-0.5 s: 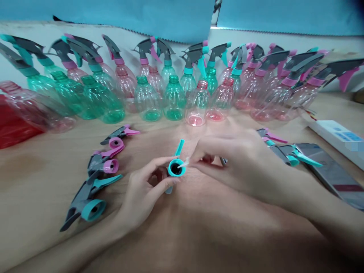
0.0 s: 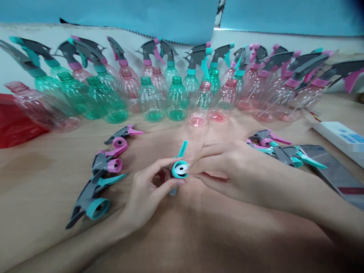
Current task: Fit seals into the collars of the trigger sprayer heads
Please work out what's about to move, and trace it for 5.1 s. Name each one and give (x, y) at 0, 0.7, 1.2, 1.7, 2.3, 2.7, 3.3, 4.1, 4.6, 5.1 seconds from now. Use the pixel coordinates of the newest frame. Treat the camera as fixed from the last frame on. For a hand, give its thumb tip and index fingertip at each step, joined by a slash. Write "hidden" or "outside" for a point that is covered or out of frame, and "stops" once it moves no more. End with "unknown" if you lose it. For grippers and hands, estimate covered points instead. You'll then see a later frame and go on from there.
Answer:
teal and grey trigger sprayer head: (180, 168) (182, 172) (182, 175) (180, 172) (180, 171) (185, 174) (195, 168) (280, 187) (281, 181) (281, 181)
white ring seal: (181, 170) hidden hidden (181, 175) (189, 180) (194, 184) (211, 177) hidden hidden hidden
left hand: (181, 181)/(180, 165) (184, 184)/(183, 168) (185, 186)/(188, 171) (183, 184)/(185, 168) (184, 185)/(185, 170) (192, 190)/(192, 173) (202, 183)/(204, 168) (290, 207)/(306, 206) (259, 196)/(270, 192) (99, 174)/(109, 163)

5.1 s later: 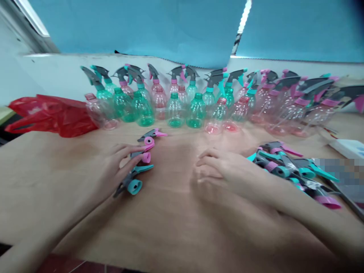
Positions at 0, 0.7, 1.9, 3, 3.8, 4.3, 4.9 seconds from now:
pink and grey trigger sprayer head: (150, 137) (180, 141) (206, 174) (207, 177) (208, 178) (211, 178) (208, 173)
white ring seal: hidden hidden (209, 179) (212, 181) (215, 184) (220, 191) (214, 180)
left hand: (142, 158)/(146, 152) (182, 149)/(182, 143) (211, 184)/(211, 175) (213, 186)/(216, 177) (214, 187)/(216, 179) (215, 185)/(220, 179) (208, 179)/(213, 173)
right hand: (205, 178)/(200, 169) (208, 180)/(208, 169) (222, 175)/(221, 182) (220, 181)/(215, 186) (219, 184)/(221, 187) (225, 187)/(229, 194) (224, 182)/(221, 186)

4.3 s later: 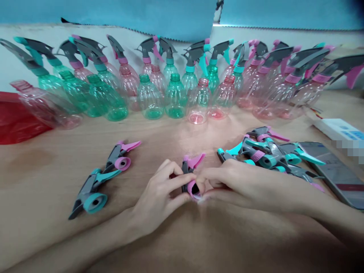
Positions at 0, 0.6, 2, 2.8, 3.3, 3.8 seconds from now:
pink and grey trigger sprayer head: (192, 180) (188, 174) (187, 170) (180, 180) (180, 178) (188, 178)
white ring seal: (200, 198) (193, 186) (204, 157) (195, 185) (196, 179) (188, 187)
left hand: (195, 190)/(201, 181) (188, 182)/(194, 174) (190, 183)/(191, 170) (192, 186)/(186, 178) (195, 187)/(188, 177) (200, 197)/(193, 168)
right hand: (206, 193)/(210, 201) (203, 188)/(201, 191) (200, 169)/(215, 164) (195, 187)/(208, 196) (200, 176)/(202, 185) (191, 182)/(195, 192)

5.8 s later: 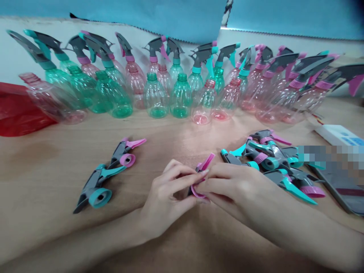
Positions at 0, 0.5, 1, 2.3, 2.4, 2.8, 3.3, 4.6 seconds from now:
pink and grey trigger sprayer head: (198, 182) (197, 182) (200, 181) (231, 139) (251, 136) (256, 126) (239, 142) (239, 142)
white ring seal: (198, 185) (199, 185) (200, 185) (241, 139) (261, 136) hidden hidden hidden
teal and grey trigger sprayer head: (96, 187) (96, 187) (96, 187) (96, 187) (96, 187) (96, 187) (96, 187) (111, 205)
left hand: (204, 195)/(211, 177) (206, 195)/(207, 173) (205, 197)/(202, 179) (244, 149)/(247, 134) (264, 144)/(271, 131) (263, 133)/(273, 123) (253, 157)/(254, 135) (127, 214)/(129, 197)

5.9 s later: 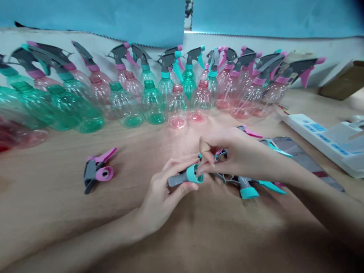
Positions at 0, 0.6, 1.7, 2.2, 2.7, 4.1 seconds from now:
teal and grey trigger sprayer head: (191, 174) (186, 170) (178, 161) (180, 163) (180, 161) (176, 161)
left hand: (198, 185)/(200, 167) (189, 182)/(188, 170) (182, 171)/(182, 168) (187, 173)/(186, 169) (188, 174)/(184, 161) (181, 172)/(179, 160)
right hand: (204, 168)/(217, 165) (196, 178)/(203, 173) (181, 164)/(183, 176) (183, 168)/(177, 187) (186, 163)/(187, 157) (183, 188)/(180, 182)

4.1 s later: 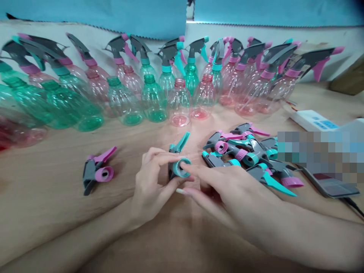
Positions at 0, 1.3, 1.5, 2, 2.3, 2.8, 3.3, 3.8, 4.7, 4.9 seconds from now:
teal and grey trigger sprayer head: (180, 162) (173, 158) (173, 158) (176, 159) (177, 161) (187, 169) (188, 191) (185, 196) (183, 188) (184, 188)
left hand: (184, 172)/(182, 161) (184, 168)/(175, 162) (183, 168)/(174, 161) (187, 171)/(177, 161) (185, 169)/(179, 159) (193, 180)/(198, 160) (201, 206)/(193, 180) (195, 173)/(195, 185) (187, 167)/(185, 181) (187, 169)/(188, 176)
right hand: (188, 191)/(183, 184) (184, 196)/(174, 181) (184, 190)/(172, 170) (187, 186)/(184, 169) (193, 178)/(186, 174) (206, 165)/(204, 174) (215, 174)/(215, 196) (209, 180)/(205, 193) (209, 190)/(213, 192) (208, 183)/(209, 182)

